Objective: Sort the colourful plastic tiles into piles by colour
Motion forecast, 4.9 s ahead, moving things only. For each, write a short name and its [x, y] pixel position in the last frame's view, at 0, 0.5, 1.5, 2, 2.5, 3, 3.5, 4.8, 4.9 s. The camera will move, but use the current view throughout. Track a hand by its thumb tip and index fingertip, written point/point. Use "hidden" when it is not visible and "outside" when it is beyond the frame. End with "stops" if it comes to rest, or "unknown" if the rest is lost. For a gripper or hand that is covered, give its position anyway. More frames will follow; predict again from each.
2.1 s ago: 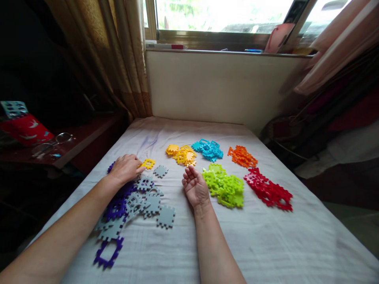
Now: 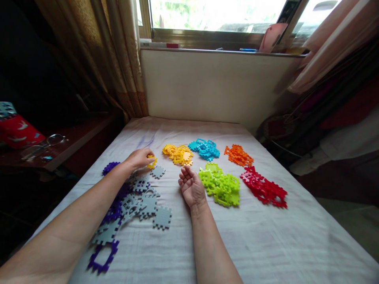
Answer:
small yellow tile: [152, 163] [167, 151] hidden hidden hidden hidden hidden hidden hidden
grey solid square tile: [162, 218] [162, 218] [162, 218] [162, 218] [167, 227] [199, 232] [207, 244] hidden hidden
grey solid square tile: [148, 206] [148, 206] [157, 209] stops
purple square frame tile: [103, 256] [103, 256] [102, 264] stops
purple window tile: [114, 211] [119, 218] [127, 231] [131, 231] [131, 231] [131, 231] [132, 230] [119, 214] [119, 214]
grey solid square tile: [106, 233] [107, 237] [109, 245] [112, 247] stops
left hand: [154, 160]/[153, 159] [169, 144]/[167, 142] [131, 165]/[141, 165] [94, 197]/[113, 188] [97, 209]/[115, 196] [102, 211]/[119, 197] [133, 250]/[137, 216] [105, 209]/[106, 201] [104, 209]/[106, 201]
right hand: [188, 168]/[187, 167] [188, 169]/[186, 167] [186, 169]/[185, 168] [172, 192]/[172, 188] [172, 227]/[170, 210] [204, 231]/[206, 217] [187, 240]/[184, 229] [216, 226]/[217, 224] [217, 226]/[217, 222]

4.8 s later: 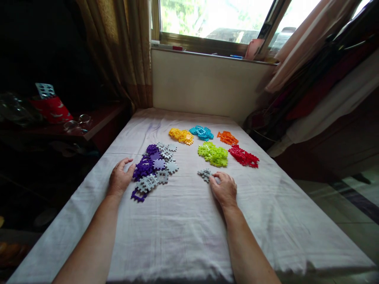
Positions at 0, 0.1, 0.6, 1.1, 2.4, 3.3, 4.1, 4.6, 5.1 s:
grey cut-out tile: [149, 182] [149, 182] [149, 182] [150, 182] [212, 174] [209, 174] hidden hidden hidden
grey solid square tile: [143, 185] [143, 185] [143, 185] [143, 185] [143, 185] [144, 185] [201, 175] stops
left hand: [134, 165]/[133, 161] [134, 164]/[133, 161] [137, 166]/[138, 165] [137, 167]/[139, 165] [140, 166]/[140, 165] [139, 166]/[139, 165] [141, 165]/[140, 164] [150, 169]/[149, 163] [151, 171]/[153, 164]
right hand: [211, 176]/[212, 177] [212, 176]/[212, 175] [201, 177]/[198, 175] [149, 194]/[155, 181] [212, 177]/[217, 174] [144, 194]/[148, 182] [204, 182]/[206, 174] [190, 181]/[190, 175] [161, 188]/[161, 180]

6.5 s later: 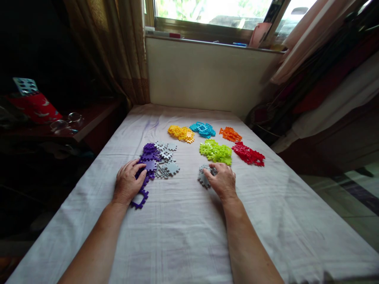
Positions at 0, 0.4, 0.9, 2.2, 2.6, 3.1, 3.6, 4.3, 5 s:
grey solid square tile: [172, 168] [172, 168] [174, 170] [202, 171] [202, 171] hidden hidden hidden hidden
grey lattice tile: [163, 171] [163, 171] [163, 171] [165, 170] [168, 177] [204, 167] [219, 172] [217, 172] hidden
grey triangle tile: hidden hidden hidden [160, 173] [162, 177] [161, 178] [165, 179] [177, 175] [217, 175]
left hand: [144, 170]/[145, 166] [147, 171]/[146, 164] [145, 170]/[146, 164] [154, 176]/[155, 173] [157, 180]/[156, 177] [156, 180]/[155, 178] [160, 181]/[160, 179] [172, 181]/[172, 177] [160, 175]/[163, 168]
right hand: [206, 169]/[208, 167] [179, 174]/[179, 168] [173, 176]/[175, 168] [170, 178]/[169, 174] [171, 184]/[172, 183] [202, 168]/[208, 163] [217, 172]/[220, 169] [180, 184]/[178, 180] [222, 174]/[220, 177]

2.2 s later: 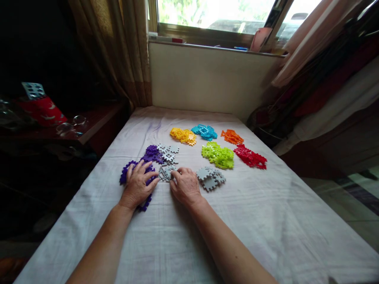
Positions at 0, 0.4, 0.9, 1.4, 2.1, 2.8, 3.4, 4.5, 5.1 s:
grey lattice tile: [168, 172] [171, 180] [207, 170] [222, 175] [220, 175] hidden hidden hidden hidden
grey triangle tile: [163, 175] [165, 179] [163, 180] [168, 181] [180, 178] [219, 178] [222, 183] hidden hidden
small grey patterned tile: hidden hidden hidden hidden [169, 155] [169, 155] [169, 155] [187, 159] [201, 169]
left hand: [157, 179]/[158, 176] [160, 183]/[159, 179] [158, 182]/[158, 180] [163, 183]/[163, 181] [175, 184]/[175, 180] [163, 178]/[165, 170] [154, 176]/[157, 174] [187, 164]/[183, 157] [192, 166]/[191, 163]
right hand: [173, 181]/[172, 176] [174, 187]/[175, 185] [205, 171]/[210, 166] [219, 175]/[223, 171] [183, 187]/[181, 182] [225, 177]/[222, 180] [251, 159]/[245, 160] stops

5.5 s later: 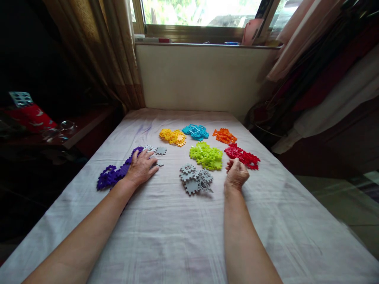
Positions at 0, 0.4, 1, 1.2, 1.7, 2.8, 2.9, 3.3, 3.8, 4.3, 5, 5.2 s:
purple square frame tile: [115, 207] [115, 207] [115, 207] [115, 207] [115, 207] [115, 207] [115, 207] [115, 207] [115, 207] [115, 207] [115, 207] [112, 216]
grey pentagon tile: [160, 151] [160, 151] [163, 151] [168, 153] [180, 165] hidden hidden hidden hidden hidden hidden hidden
grey triangle tile: [158, 164] [175, 172] [177, 174] [177, 174] hidden hidden hidden hidden hidden hidden hidden hidden
small grey patterned tile: [149, 149] [149, 149] [149, 149] [149, 149] [149, 149] [184, 170] hidden hidden hidden hidden hidden hidden
bunch of grey tiles: hidden hidden hidden hidden hidden [196, 179] [196, 179] [185, 174] [171, 158] [168, 156] [175, 156] [175, 156]
bunch of purple tiles: [120, 171] [120, 171] [120, 171] [120, 171] [120, 171] [120, 171] [120, 171] [120, 171] [120, 171] [128, 172] [127, 193] [124, 195]
left hand: [157, 168]/[157, 164] [180, 175]/[178, 170] [164, 156]/[163, 151] [169, 156]/[167, 152] [185, 170]/[184, 165] [189, 177]/[187, 165] [188, 182]/[184, 164] [176, 186]/[178, 167] [162, 168]/[165, 156] [149, 155]/[148, 146] [148, 177]/[153, 172] [132, 169]/[140, 162]
right hand: [237, 157]/[230, 161] [237, 157]/[230, 161] [237, 156]/[229, 161] [236, 156]/[229, 160] [236, 156]/[228, 160] [231, 159]/[224, 162] [223, 164]/[219, 166] [184, 186]/[191, 171] [168, 165]/[175, 153] [166, 161]/[173, 147] [155, 174]/[152, 167] [146, 187]/[148, 175]

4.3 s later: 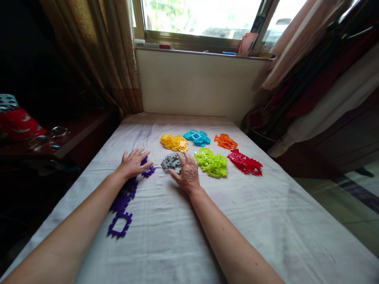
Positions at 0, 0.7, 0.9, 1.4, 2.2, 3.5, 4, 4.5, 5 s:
purple square frame tile: [120, 225] [120, 225] [117, 237] [126, 233] [139, 227] stops
bunch of purple tiles: [130, 184] [131, 209] [128, 212] [140, 205] [151, 205] stops
small grey tile: hidden hidden [150, 187] [150, 187] [148, 179] [170, 165] hidden hidden hidden
left hand: [151, 163]/[149, 154] [154, 188]/[157, 182] [138, 180]/[143, 172] [137, 217]/[133, 195] [138, 182]/[140, 177] [171, 165]/[171, 163] [118, 173]/[120, 172] [122, 171]/[125, 170] [122, 178]/[125, 175]
right hand: [171, 170]/[177, 154] [160, 185]/[156, 177] [152, 200]/[153, 186] [155, 219]/[154, 198] [195, 194]/[192, 186] [198, 191]/[195, 187] [198, 192]/[195, 188] [206, 187]/[203, 183] [171, 225]/[173, 207]

